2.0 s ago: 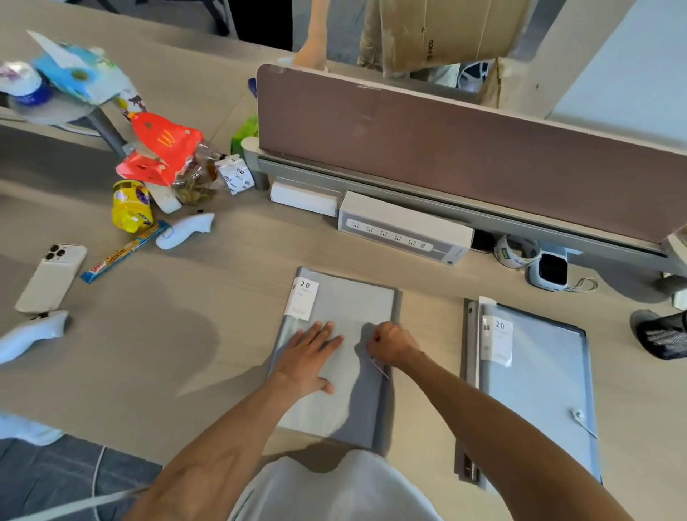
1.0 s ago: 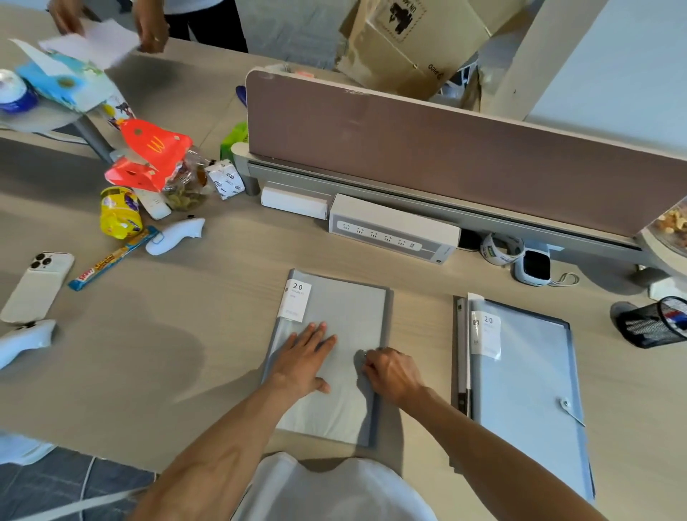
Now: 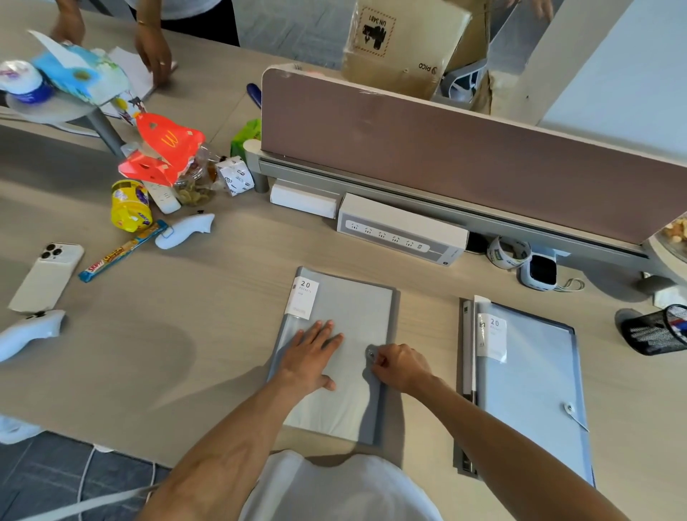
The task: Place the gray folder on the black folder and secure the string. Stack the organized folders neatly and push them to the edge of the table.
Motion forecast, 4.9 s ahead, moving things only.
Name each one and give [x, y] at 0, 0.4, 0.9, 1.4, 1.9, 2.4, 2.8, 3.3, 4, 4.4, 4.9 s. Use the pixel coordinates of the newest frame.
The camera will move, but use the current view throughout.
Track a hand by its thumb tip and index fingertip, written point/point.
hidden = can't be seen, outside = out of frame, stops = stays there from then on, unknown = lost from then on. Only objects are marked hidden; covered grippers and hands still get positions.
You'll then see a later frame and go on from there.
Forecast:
gray folder with string clasp: [336, 356] [336, 356] [336, 356] [336, 356] [336, 356] [337, 358] [344, 379] [378, 364] [546, 409] stops
left hand: [333, 383]/[339, 330] [333, 382]/[339, 329] [333, 382]/[338, 330] [333, 382]/[339, 330] [332, 382]/[339, 330] [323, 367]/[319, 330] [314, 383]/[285, 369] [349, 360]/[343, 346] [510, 382]/[486, 344] [528, 399]/[471, 356] [535, 391]/[499, 381]
right hand: [376, 364]/[380, 368] [390, 366]/[394, 366] [390, 380]/[382, 363] [378, 373]/[383, 372] [370, 362]/[376, 366] [399, 373]/[388, 361] [400, 391]/[393, 373] [431, 367]/[424, 373] [627, 446]/[616, 432] [591, 422]/[582, 419] [588, 415]/[588, 412]

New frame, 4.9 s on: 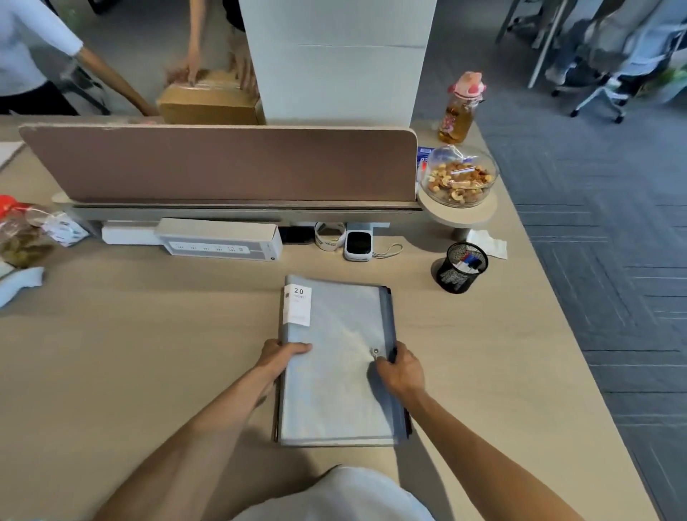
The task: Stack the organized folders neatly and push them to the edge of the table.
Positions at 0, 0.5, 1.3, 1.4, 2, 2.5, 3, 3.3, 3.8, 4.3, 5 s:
gray folder with string clasp: [340, 360] [332, 329] [286, 309] [282, 313] [285, 310] [295, 308] [314, 292] [365, 313] [395, 325] [403, 334] [405, 328]
stack of blue-gray and black folders: hidden hidden [300, 293] [297, 295] [298, 292] [305, 291] [320, 282] [360, 314] [388, 326] [398, 337] [399, 332]
left hand: [314, 347]/[302, 349] [296, 329]/[293, 303] [254, 328]/[242, 283] [249, 330]/[243, 284] [258, 303]/[239, 258] [266, 326]/[251, 283] [283, 311]/[259, 272] [344, 306]/[313, 269] [368, 296]/[340, 278] [376, 308]/[345, 288] [375, 294]/[347, 282]
right hand: [379, 357]/[389, 355] [375, 309]/[388, 318] [335, 315]/[355, 283] [333, 308]/[353, 278] [334, 296]/[356, 276] [330, 312]/[345, 289] [354, 296]/[365, 290] [407, 302]/[407, 308] [428, 305]/[438, 307] [436, 307]/[444, 310] [437, 308]/[445, 311]

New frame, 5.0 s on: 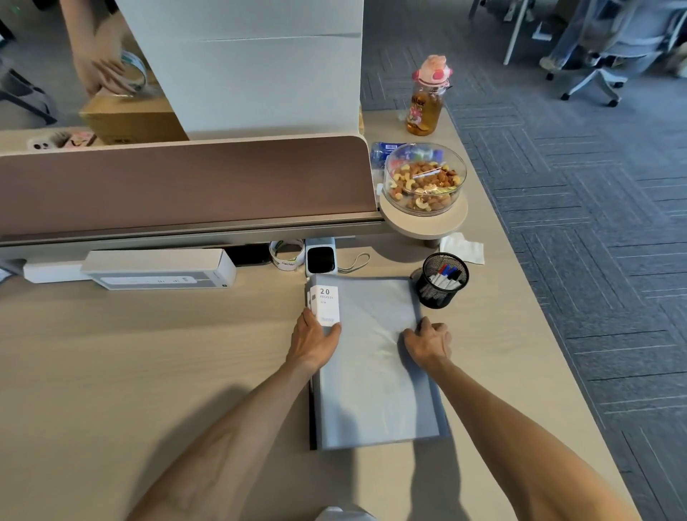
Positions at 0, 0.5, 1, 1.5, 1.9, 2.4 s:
left hand: [337, 322]/[307, 309] [329, 324]/[312, 313] [322, 318]/[314, 310] [323, 321]/[311, 310] [318, 329]/[317, 336] [286, 352]/[286, 339]
right hand: [408, 331]/[419, 332] [409, 326]/[420, 326] [411, 329]/[419, 333] [416, 330]/[420, 335] [412, 339]/[420, 343] [373, 345]/[381, 330]

